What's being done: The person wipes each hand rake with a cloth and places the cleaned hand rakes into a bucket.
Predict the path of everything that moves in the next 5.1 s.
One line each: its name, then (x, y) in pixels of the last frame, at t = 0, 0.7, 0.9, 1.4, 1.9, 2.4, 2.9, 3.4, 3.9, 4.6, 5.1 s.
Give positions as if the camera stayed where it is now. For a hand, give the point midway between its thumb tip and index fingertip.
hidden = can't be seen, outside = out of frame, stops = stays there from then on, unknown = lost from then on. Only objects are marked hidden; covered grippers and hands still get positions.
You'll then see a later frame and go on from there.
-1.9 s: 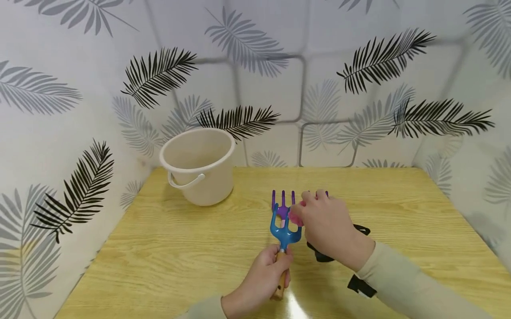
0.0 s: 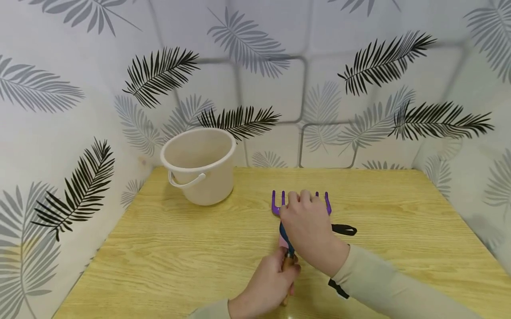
blue hand rake with wooden handle: (291, 253) (291, 253) (291, 251) (286, 247) (286, 249) (288, 250) (291, 250) (290, 249) (286, 246) stops
pink cloth with black edge: hidden (311, 258) (311, 257) (293, 233) (296, 242) (300, 244) (300, 242) (302, 244) (306, 223) (303, 239) (302, 219)
left hand: (297, 256) (297, 257) (298, 255) (293, 250) (295, 252) (297, 253) (299, 252) (298, 252) (296, 249) stops
right hand: (289, 212) (290, 218) (290, 213) (289, 228) (294, 233) (296, 235) (301, 232) (301, 234) (310, 220) (301, 233) (303, 222)

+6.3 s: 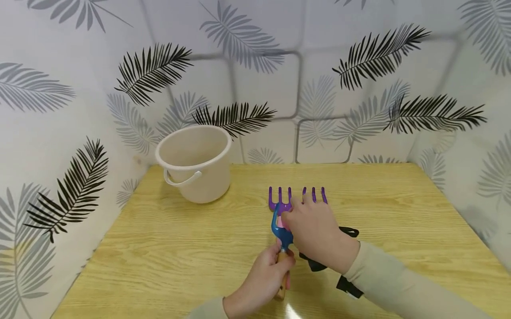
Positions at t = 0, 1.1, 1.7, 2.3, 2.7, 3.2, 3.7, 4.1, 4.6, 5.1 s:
pink cloth with black edge: (287, 224) (286, 231) (286, 234) (306, 238) (303, 241) (307, 235) (301, 248) (299, 245) (291, 238) (310, 233)
right hand: (288, 222) (284, 224) (285, 227) (303, 231) (299, 233) (306, 227) (299, 238) (296, 238) (290, 229) (300, 220)

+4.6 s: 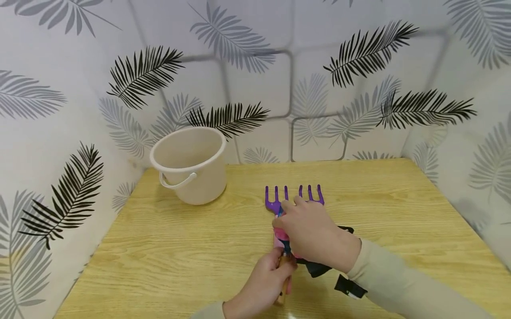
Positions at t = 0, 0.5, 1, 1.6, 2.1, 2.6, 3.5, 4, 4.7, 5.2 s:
blue hand rake with wooden handle: (286, 250) (273, 238) (269, 225) (273, 232) (274, 234) (273, 236) (276, 241) (278, 245) (281, 245) (281, 242)
pink cloth with black edge: (286, 236) (305, 231) (307, 224) (295, 239) (297, 232) (296, 241) (293, 227) (289, 228) (290, 219) (284, 221)
left hand: (295, 254) (284, 240) (275, 226) (278, 233) (281, 236) (281, 237) (283, 242) (285, 244) stops
right hand: (285, 227) (295, 218) (291, 202) (281, 221) (287, 211) (286, 220) (284, 212) (282, 222) (283, 208) (274, 207)

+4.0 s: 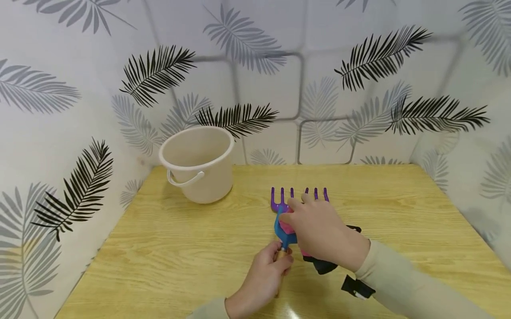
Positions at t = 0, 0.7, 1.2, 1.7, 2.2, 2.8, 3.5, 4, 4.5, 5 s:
blue hand rake with wooden handle: (284, 246) (287, 247) (287, 243) (285, 244) (286, 243) (288, 244) (286, 244) (281, 242) (279, 237) (276, 235)
pink cloth with black edge: (295, 229) (297, 221) (290, 223) (301, 242) (301, 233) (309, 222) (288, 235) (299, 251) (298, 253) (300, 238)
right hand: (289, 223) (290, 209) (281, 208) (286, 223) (291, 216) (297, 203) (285, 229) (287, 228) (286, 229) (291, 217)

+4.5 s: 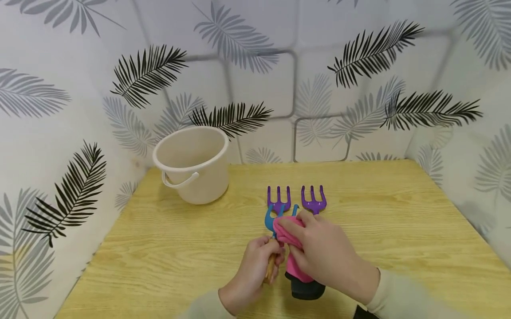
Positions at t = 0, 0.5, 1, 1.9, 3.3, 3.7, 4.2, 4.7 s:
blue hand rake with wooden handle: (275, 237) (272, 234) (271, 231) (280, 245) (265, 229) (268, 230) (276, 238) (275, 240)
pink cloth with black edge: (293, 253) (295, 237) (295, 241) (268, 215) (284, 250) (294, 225) (274, 219) (273, 219)
left hand: (282, 242) (281, 246) (281, 242) (290, 249) (278, 235) (278, 238) (286, 246) (285, 245)
right hand: (281, 228) (287, 216) (285, 218) (272, 218) (276, 220) (286, 203) (275, 222) (275, 227)

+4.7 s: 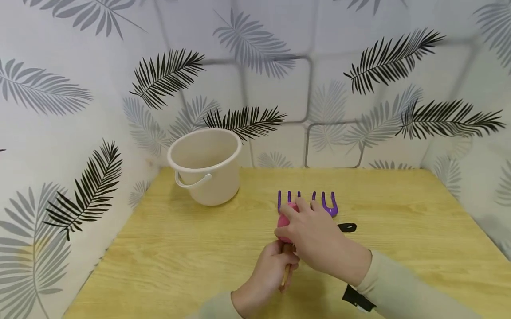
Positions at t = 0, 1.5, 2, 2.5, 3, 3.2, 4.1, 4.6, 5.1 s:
blue hand rake with wooden handle: (287, 245) (278, 231) (285, 235) (293, 242) (294, 243) (292, 242) (262, 210) (202, 154) (197, 154)
pink cloth with black edge: (285, 223) (297, 246) (304, 231) (298, 207) (292, 213) (293, 213) (329, 237) (331, 237) (335, 242)
left hand: (297, 250) (292, 237) (295, 242) (302, 248) (302, 252) (300, 249) (268, 215) (210, 164) (203, 154)
right hand: (288, 232) (291, 220) (297, 212) (296, 204) (288, 213) (289, 213) (317, 222) (321, 220) (323, 223)

